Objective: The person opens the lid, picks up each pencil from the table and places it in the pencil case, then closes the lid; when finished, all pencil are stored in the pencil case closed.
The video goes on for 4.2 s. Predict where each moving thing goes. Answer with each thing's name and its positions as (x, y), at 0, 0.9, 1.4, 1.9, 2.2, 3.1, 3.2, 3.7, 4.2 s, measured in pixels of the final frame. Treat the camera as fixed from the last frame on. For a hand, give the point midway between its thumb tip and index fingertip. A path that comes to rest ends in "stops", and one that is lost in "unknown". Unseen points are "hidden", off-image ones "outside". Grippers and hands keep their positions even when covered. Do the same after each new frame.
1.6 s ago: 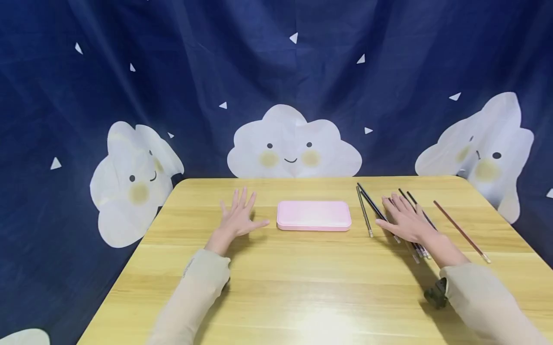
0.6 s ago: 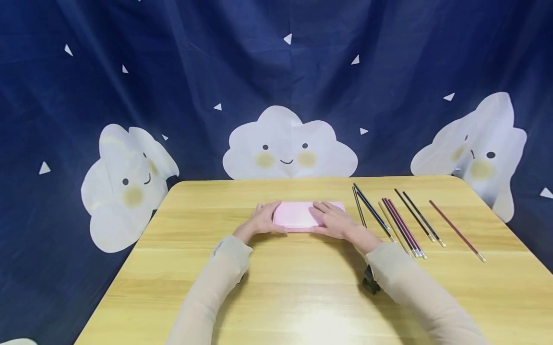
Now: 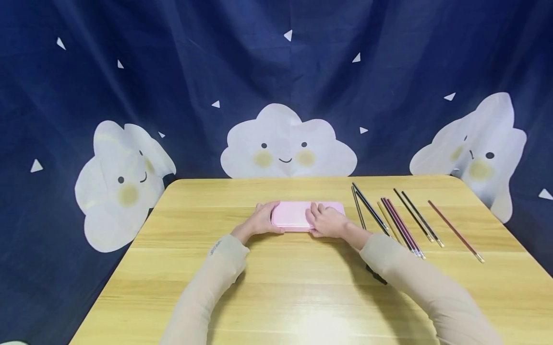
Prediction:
right hand: (307, 220) (308, 222) (337, 190) (336, 198) (337, 207) (335, 208) (335, 207) (348, 202) (379, 205)

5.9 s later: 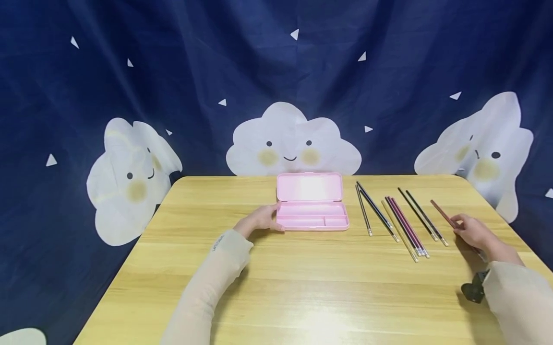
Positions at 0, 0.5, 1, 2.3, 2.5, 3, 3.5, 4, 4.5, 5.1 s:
red pencil: (450, 224) (443, 219) (399, 208) (318, 206) (315, 209) (312, 212) (310, 212) (309, 214) hidden hidden

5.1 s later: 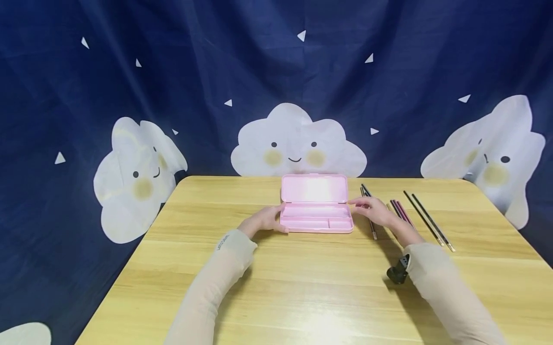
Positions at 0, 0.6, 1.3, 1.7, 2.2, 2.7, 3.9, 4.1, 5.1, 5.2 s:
dark blue pencil: (433, 222) (433, 222) (433, 222) (435, 223) (435, 222) hidden (361, 204) (349, 205) (313, 212) (313, 213)
right hand: (351, 206) (383, 204) (413, 209) (427, 215) (434, 223) unknown

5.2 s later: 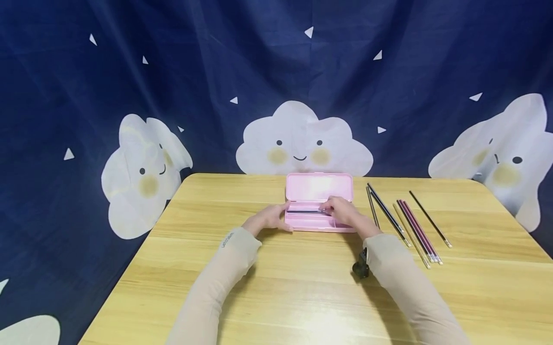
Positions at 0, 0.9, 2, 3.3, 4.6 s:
black pencil: (429, 218) (429, 218) (429, 218) (429, 216) (343, 206)
right hand: (322, 211) (327, 210) (388, 208) (428, 216) (346, 207)

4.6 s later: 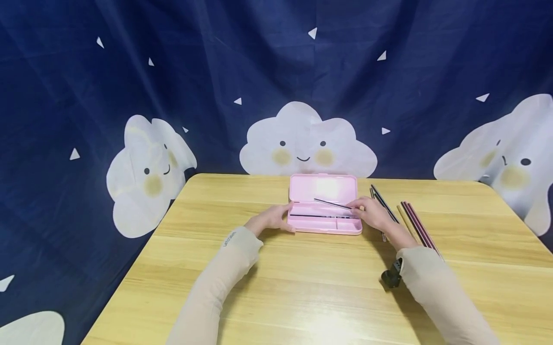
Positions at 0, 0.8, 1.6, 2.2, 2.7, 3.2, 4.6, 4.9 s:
black pencil: (346, 207) (321, 212) stops
dark red pencil: (427, 234) (427, 234) (427, 234) (427, 234) (427, 235) (429, 232) hidden (405, 208)
right hand: (349, 209) (324, 213) (364, 206) (406, 212) (421, 226) (426, 224) unknown

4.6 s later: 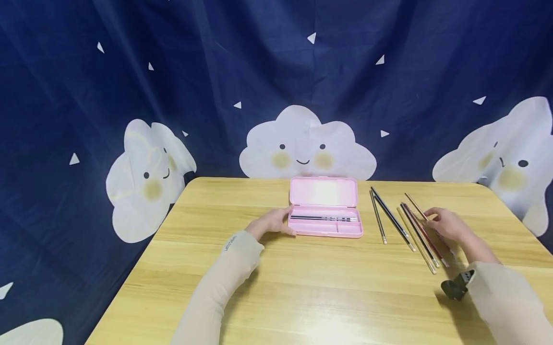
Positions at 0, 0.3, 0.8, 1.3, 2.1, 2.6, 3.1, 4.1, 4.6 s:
dark red pencil: hidden (407, 210) (374, 210) (346, 212) (323, 211) stops

